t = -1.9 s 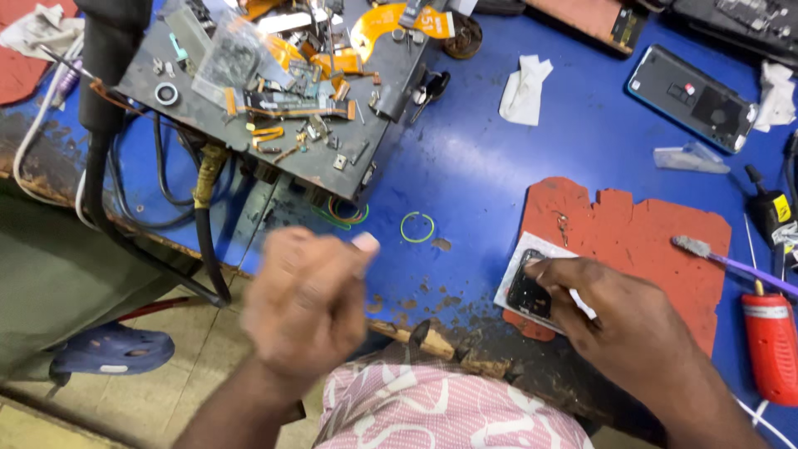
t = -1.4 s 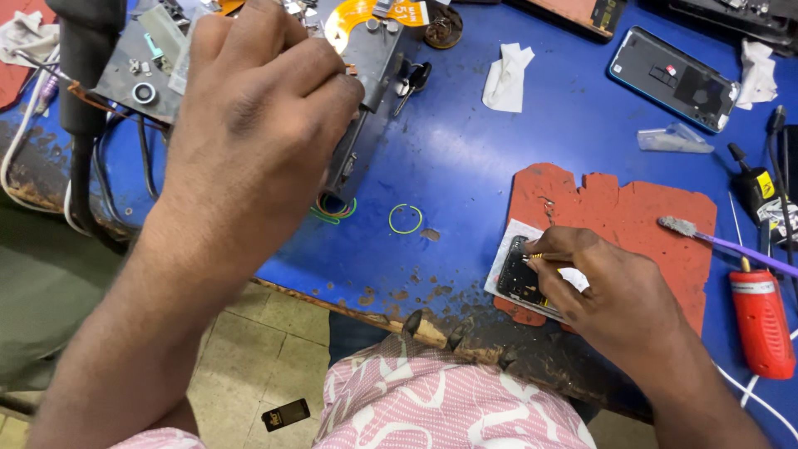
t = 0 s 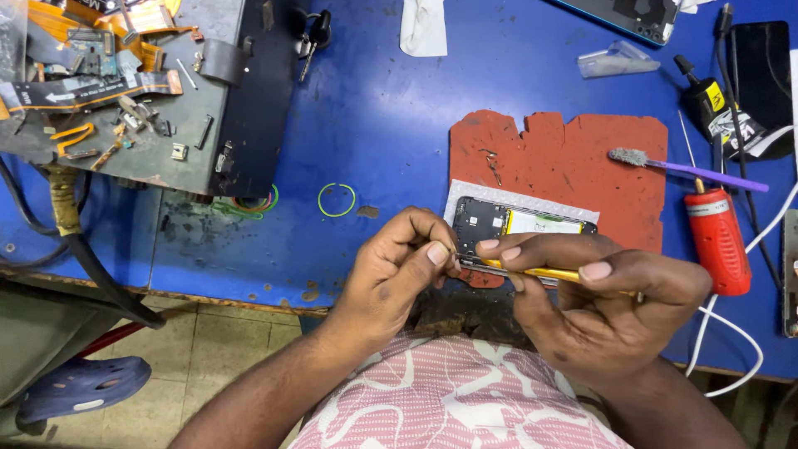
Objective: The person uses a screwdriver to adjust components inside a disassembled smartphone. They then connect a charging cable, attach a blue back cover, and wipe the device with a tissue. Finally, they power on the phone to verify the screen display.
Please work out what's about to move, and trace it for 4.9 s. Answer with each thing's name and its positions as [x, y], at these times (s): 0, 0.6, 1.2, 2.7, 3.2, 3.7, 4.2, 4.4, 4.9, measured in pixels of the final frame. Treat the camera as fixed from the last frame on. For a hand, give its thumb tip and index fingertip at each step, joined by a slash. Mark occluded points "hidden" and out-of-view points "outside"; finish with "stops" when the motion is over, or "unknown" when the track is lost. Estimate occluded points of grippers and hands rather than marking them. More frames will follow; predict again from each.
gold screwdriver: [549, 273] [545, 274] [551, 265] hidden hidden hidden [512, 218] [545, 225] [629, 242]
left hand: [438, 247]/[446, 250] [442, 251]/[450, 252] [440, 247]/[449, 247] [463, 288]/[471, 264] [469, 292]/[473, 267] [468, 293]/[473, 269] [471, 294]/[474, 271] [472, 291]/[472, 273] [445, 265]/[446, 257]
right hand: [521, 279]/[596, 264] [518, 277]/[589, 262] [518, 268]/[574, 240] [495, 233]/[499, 220] [491, 233]/[498, 209] [478, 220]/[488, 201] [483, 213]/[492, 196] [469, 214]/[487, 188] [600, 239]/[679, 226]

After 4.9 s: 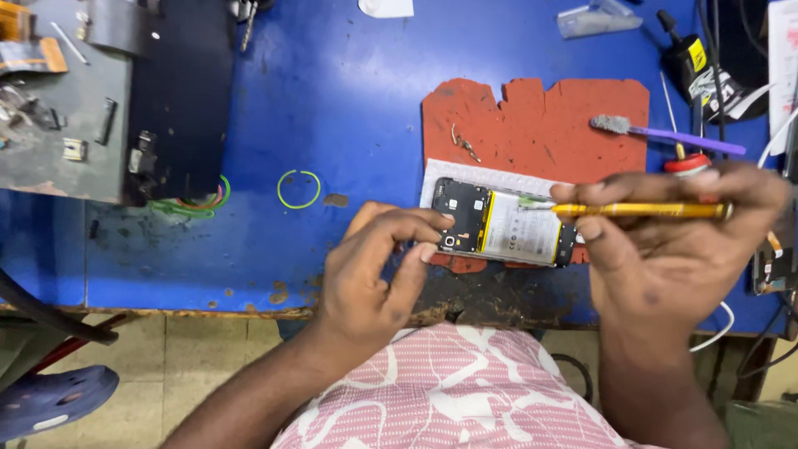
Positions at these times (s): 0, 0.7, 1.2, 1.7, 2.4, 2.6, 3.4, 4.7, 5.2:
gold screwdriver: [630, 210] [570, 260] [556, 244] [535, 228] [495, 240] [484, 244] [463, 232] [454, 239] [461, 229]
left hand: [426, 245]/[428, 237] [451, 245]/[461, 240] [448, 246]/[455, 235] [454, 263]/[441, 160] [457, 258]/[445, 161] [448, 255]/[444, 160] [443, 252]/[441, 159] [441, 256]/[434, 165] [430, 271]/[422, 224]
right hand: [597, 207]/[687, 189] [541, 263]/[629, 249] [524, 249]/[601, 224] [515, 240]/[555, 215] [485, 248]/[514, 240] [477, 255]/[500, 253] [459, 255]/[484, 231] [461, 265]/[466, 243] [462, 249]/[465, 219]

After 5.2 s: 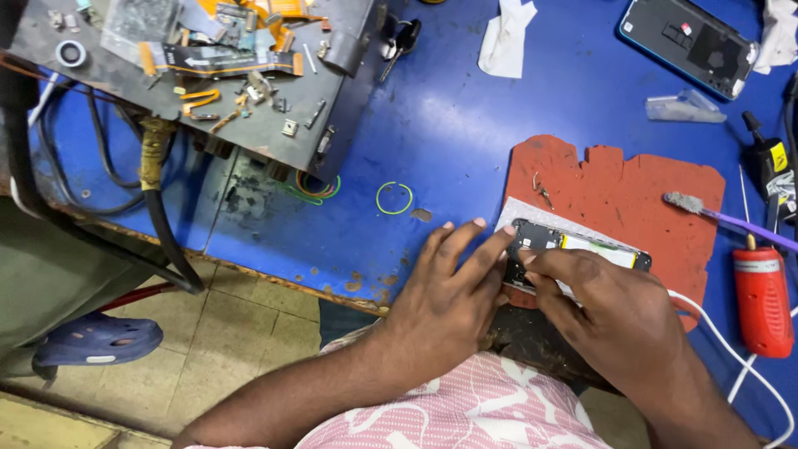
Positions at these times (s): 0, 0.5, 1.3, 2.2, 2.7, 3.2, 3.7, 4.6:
gold screwdriver: [533, 267] [541, 259] [561, 261] [559, 261] [576, 264] [646, 297] [635, 327] [601, 320]
left hand: [494, 300]/[496, 257] [309, 201]/[307, 203] [205, 65]/[207, 44] [225, 82]/[210, 73] [417, 258]/[407, 241] [507, 277]/[496, 233] [518, 292]/[499, 245] [523, 290]/[496, 238]
right hand: [530, 286]/[541, 258] [536, 272]/[552, 245] [542, 268]/[571, 245] [540, 268]/[564, 240] [548, 265]/[587, 242] [626, 294]/[701, 286] [609, 325]/[674, 307] [582, 329]/[642, 329]

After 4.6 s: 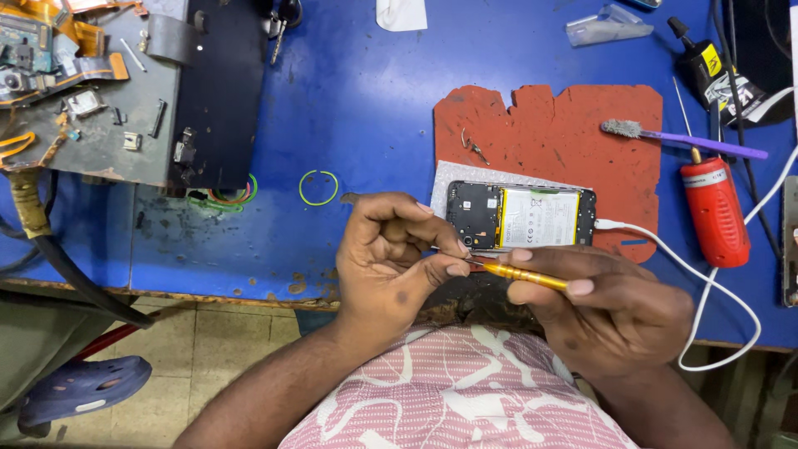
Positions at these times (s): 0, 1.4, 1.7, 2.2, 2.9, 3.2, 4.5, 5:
gold screwdriver: [539, 279] [544, 289] [528, 284] [576, 249] [534, 238] [539, 233] [521, 230] hidden
left hand: [460, 262]/[421, 214] [438, 255]/[411, 213] [442, 253]/[410, 215] [420, 251]/[370, 199] [141, 305]/[142, 296] [71, 233]/[80, 222] unknown
right hand: [523, 292]/[579, 282] [521, 295]/[582, 277] [512, 297]/[565, 286] [540, 251]/[600, 233] [517, 239]/[552, 225] [509, 241]/[537, 227] [514, 245]/[513, 218] [508, 242]/[512, 214]

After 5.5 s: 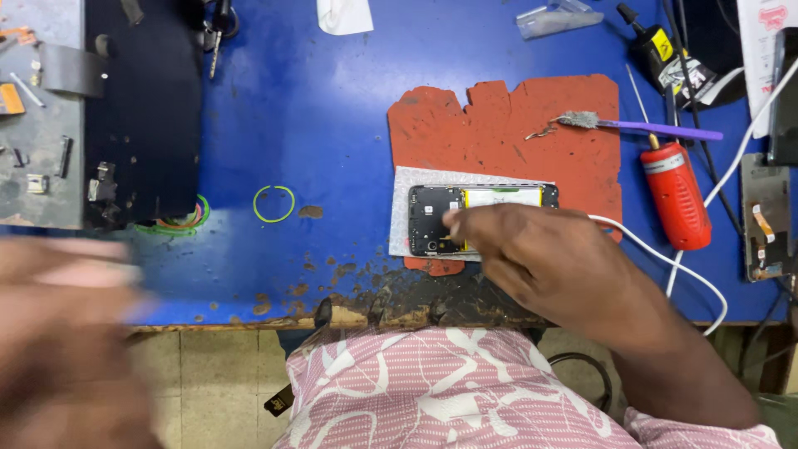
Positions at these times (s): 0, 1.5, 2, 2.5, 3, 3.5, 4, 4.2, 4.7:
gold screwdriver: hidden [507, 255] [509, 243] [457, 245] [446, 265] [424, 258] [424, 252] [428, 250] [446, 247]
right hand: [470, 249]/[476, 215] [491, 267]/[553, 242] [486, 257]/[530, 221] [468, 258]/[489, 260] [463, 283]/[486, 274] [444, 280]/[468, 258] [448, 270]/[461, 247] [445, 282]/[459, 256] [451, 281]/[463, 267]

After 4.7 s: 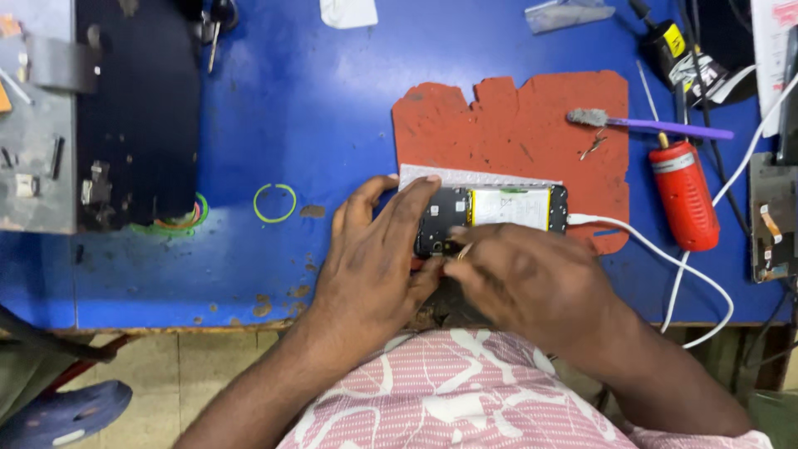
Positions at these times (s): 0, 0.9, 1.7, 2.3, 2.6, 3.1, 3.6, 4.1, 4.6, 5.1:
gold screwdriver: [464, 253] hidden [618, 185] [680, 173] stops
blue phone back cover: hidden hidden hidden hidden outside outside [586, 89] [596, 106] [593, 107] hidden
black SIM tray: hidden hidden hidden hidden hidden outside [555, 98] [555, 158] stops
red and white SIM card: hidden hidden hidden hidden hidden outside [576, 79] [587, 57] [600, 31] [614, 2]
left hand: [437, 269]/[431, 183] [436, 270]/[429, 184] [320, 222]/[337, 204] [466, 215]/[492, 167] [489, 17]/[503, 6] [483, 10]/[486, 2] [505, 155]/[522, 126] [471, 110]/[485, 56] [504, 180]/[504, 150] [461, 236]/[458, 219]
right hand: [463, 285]/[476, 271] [458, 294]/[445, 268] [584, 202]/[591, 180] [503, 253]/[510, 206] [505, 259]/[511, 220] [562, 228]/[578, 192] [608, 116]/[627, 63] [623, 134]/[644, 89] [601, 167]/[622, 97] [564, 226]/[526, 164]

